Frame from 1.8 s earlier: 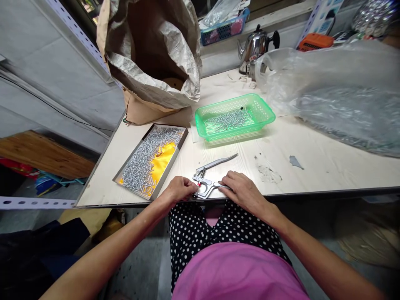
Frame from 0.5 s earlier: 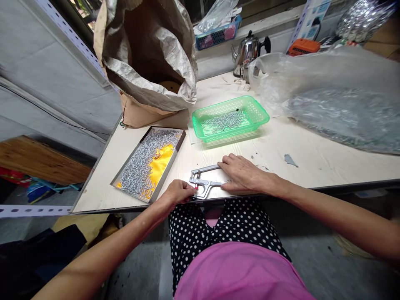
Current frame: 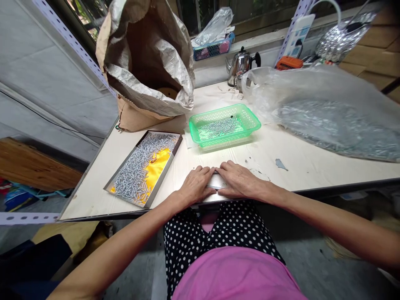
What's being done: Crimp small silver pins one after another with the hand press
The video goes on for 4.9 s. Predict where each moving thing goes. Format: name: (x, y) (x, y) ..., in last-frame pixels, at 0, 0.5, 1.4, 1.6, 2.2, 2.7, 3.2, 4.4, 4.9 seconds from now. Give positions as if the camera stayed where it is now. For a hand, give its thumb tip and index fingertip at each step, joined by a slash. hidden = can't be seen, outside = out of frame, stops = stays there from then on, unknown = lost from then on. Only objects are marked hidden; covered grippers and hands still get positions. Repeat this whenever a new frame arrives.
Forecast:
silver hand press pliers: (213, 180) (215, 181) (195, 184) (198, 181) (197, 180) (198, 178) (203, 175) stops
small silver pin: hidden hidden hidden hidden hidden (162, 155) (195, 185) stops
left hand: (215, 190)/(216, 172) (215, 184)/(211, 182) (233, 207)/(227, 189) (234, 234)/(234, 218) (153, 153)/(152, 158) (161, 157)/(162, 159) (197, 184)/(193, 187) (202, 186)/(189, 194) (202, 186)/(192, 193)
right hand: (221, 190)/(219, 176) (221, 183)/(223, 182) (195, 180)/(193, 178) (186, 192)/(188, 193) (217, 123)/(215, 121) (209, 188)/(210, 189) (215, 181)/(216, 184) stops

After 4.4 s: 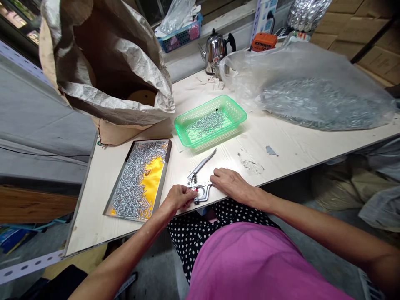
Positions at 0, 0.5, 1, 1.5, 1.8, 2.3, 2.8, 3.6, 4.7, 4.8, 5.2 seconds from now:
silver hand press pliers: (201, 179) (201, 179) (201, 180) (201, 182) (202, 182) (201, 183) (202, 183) (214, 181) (193, 189) (194, 194) (194, 189)
left hand: (201, 192)/(191, 202) (202, 192)/(194, 201) (201, 193)/(195, 200) (203, 198)/(194, 205) (204, 198)/(195, 206) (202, 198)/(195, 205) (197, 193)/(194, 196) (217, 187)/(215, 179) (233, 211)/(226, 190) (233, 212)/(225, 192) (232, 215)/(224, 192)
right hand: (214, 182)/(216, 186) (216, 182)/(215, 186) (215, 183)/(215, 188) (215, 185)/(213, 188) (213, 191)/(206, 171) (215, 190)/(205, 168) (214, 188)/(210, 174) (222, 185)/(222, 180) (198, 182)/(197, 180) (193, 196)/(194, 195) (186, 203)/(190, 202)

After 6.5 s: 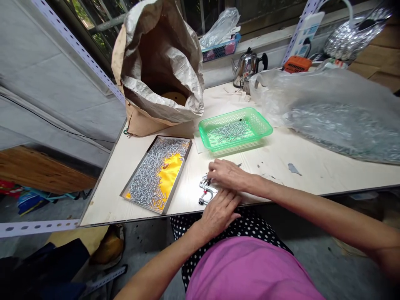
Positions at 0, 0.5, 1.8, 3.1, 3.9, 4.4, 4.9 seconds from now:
silver hand press pliers: (211, 187) (210, 190) (213, 184) (214, 188) (225, 184) (216, 180) (211, 186)
left hand: (241, 216)/(242, 199) (172, 181)/(174, 179) (208, 193)/(203, 201) (208, 197)/(203, 203) (228, 187)/(224, 182) (233, 195)/(231, 180) (251, 212)/(241, 188)
right hand: (213, 180)/(213, 180) (193, 181)/(193, 183) (225, 192)/(226, 192) (228, 194)/(219, 175) (233, 183)/(233, 182) (233, 183)/(231, 172) (217, 175)/(217, 175)

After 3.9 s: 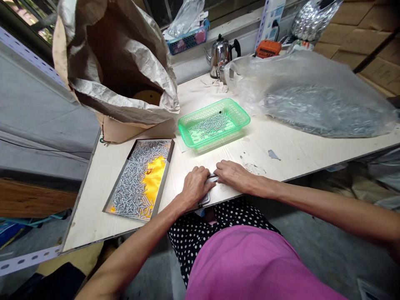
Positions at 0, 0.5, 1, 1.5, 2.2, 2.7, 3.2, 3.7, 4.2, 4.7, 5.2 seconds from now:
silver hand press pliers: (211, 181) (202, 179) (197, 186) (197, 186) (197, 187) (197, 186) (197, 183) (199, 183) (199, 183) (200, 186) (201, 187)
small silver pin: hidden hidden hidden hidden hidden hidden hidden (185, 196) (193, 198) (194, 201) (194, 201)
left hand: (214, 184)/(209, 179) (219, 192)/(216, 177) (236, 206)/(226, 184) (236, 209)/(225, 189) (146, 166)/(149, 168) (149, 164)/(152, 167) (179, 196)/(184, 195) (185, 196)/(186, 199) (196, 196)/(192, 201) (199, 200)/(193, 206) (202, 199)/(192, 207)
right hand: (218, 179)/(219, 178) (218, 180)/(215, 168) (201, 174)/(202, 173) (190, 201)/(193, 201) (209, 171)/(209, 174) (209, 189)/(210, 191) (209, 189)/(212, 189) (210, 188)/(213, 190) (211, 187)/(214, 191) (211, 195)/(210, 187) (216, 193)/(206, 169)

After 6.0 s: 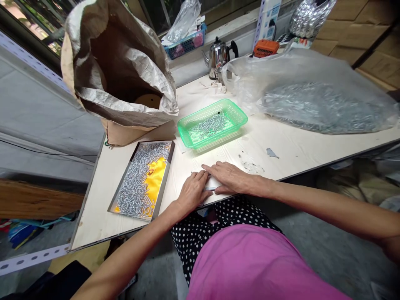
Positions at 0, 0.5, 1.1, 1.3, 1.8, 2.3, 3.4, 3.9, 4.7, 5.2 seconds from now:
silver hand press pliers: (209, 183) (212, 180) (203, 181) (200, 186) (199, 188) (192, 191) (199, 183) (206, 180) stops
small silver pin: hidden hidden hidden hidden hidden hidden (152, 173) (202, 192) (204, 196) (204, 196)
left hand: (210, 192)/(211, 174) (217, 188)/(211, 181) (223, 195)/(218, 178) (234, 208)/(229, 189) (237, 215)/(228, 194) (224, 210)/(223, 193) (155, 176)/(155, 176) (206, 189)/(201, 194) (210, 195)/(201, 204) (210, 194)/(202, 203)
right hand: (217, 189)/(204, 168) (220, 185)/(223, 182) (219, 179)/(217, 169) (217, 167)/(218, 165) (191, 200)/(195, 199) (173, 175)/(172, 177) (211, 188)/(210, 179) (216, 181)/(219, 181) (219, 186)/(217, 183) (219, 187)/(214, 167)

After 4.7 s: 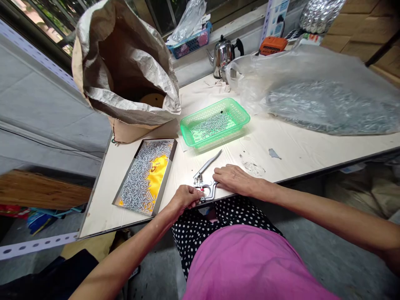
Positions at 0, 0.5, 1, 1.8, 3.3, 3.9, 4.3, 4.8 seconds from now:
silver hand press pliers: (206, 179) (207, 180) (210, 178) (219, 176) (201, 184) (206, 180) stops
small silver pin: hidden hidden hidden hidden hidden (192, 187) (201, 192) (202, 192)
left hand: (208, 193)/(200, 201) (209, 193)/(201, 201) (211, 185)/(208, 178) (222, 178)/(217, 176) (154, 165)/(157, 166) (192, 185)/(190, 186) (203, 191)/(195, 199) (205, 194)/(196, 199)
right hand: (218, 185)/(217, 182) (218, 185)/(214, 166) (219, 184)/(217, 172) (226, 175)/(226, 174) (187, 141)/(187, 142) (219, 188)/(221, 187) stops

